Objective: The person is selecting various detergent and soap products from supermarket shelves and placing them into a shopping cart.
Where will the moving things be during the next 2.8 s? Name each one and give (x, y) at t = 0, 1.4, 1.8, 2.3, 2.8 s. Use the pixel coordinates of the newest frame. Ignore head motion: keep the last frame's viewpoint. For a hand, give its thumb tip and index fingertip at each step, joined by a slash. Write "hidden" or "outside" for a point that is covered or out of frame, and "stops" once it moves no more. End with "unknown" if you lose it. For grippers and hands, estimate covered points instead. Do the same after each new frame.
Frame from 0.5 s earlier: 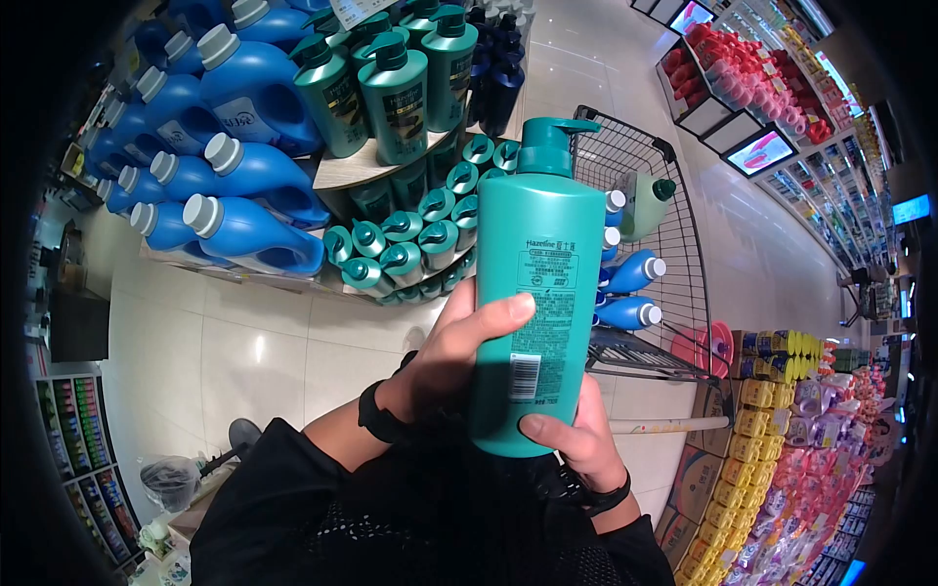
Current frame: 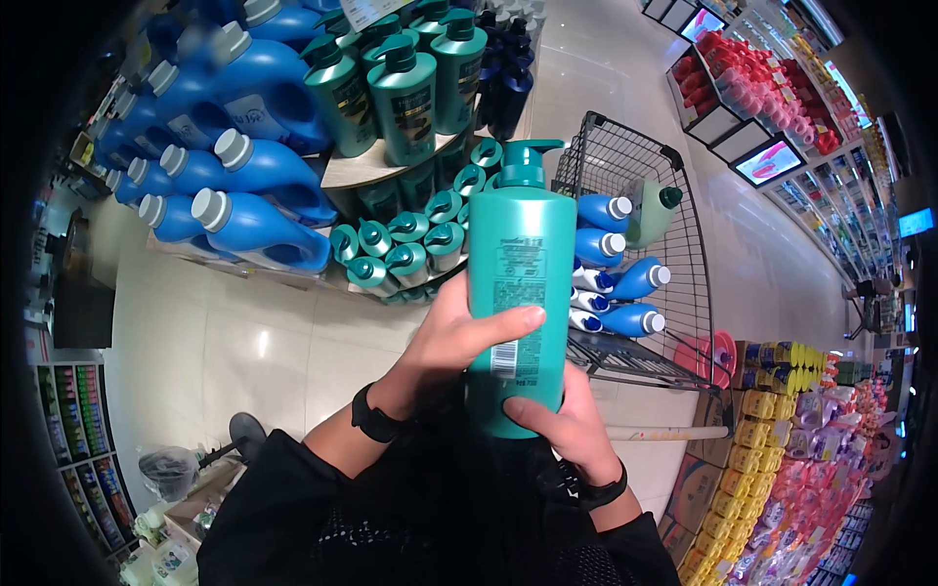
teal pump shampoo bottle: (519, 297) (669, 390) (729, 384) (717, 378) (702, 383)
wire shopping cart: (633, 267) (633, 267) (634, 294) (645, 297) (660, 295)
left hand: (528, 316)/(534, 282) (597, 421)/(608, 368) (574, 443)/(571, 429) (626, 452)/(619, 439) (655, 461)/(682, 447)
right hand: (501, 408)/(500, 355) (709, 403)/(726, 391) (747, 395)/(759, 391) (730, 394)/(743, 389) (711, 408)/(722, 399)

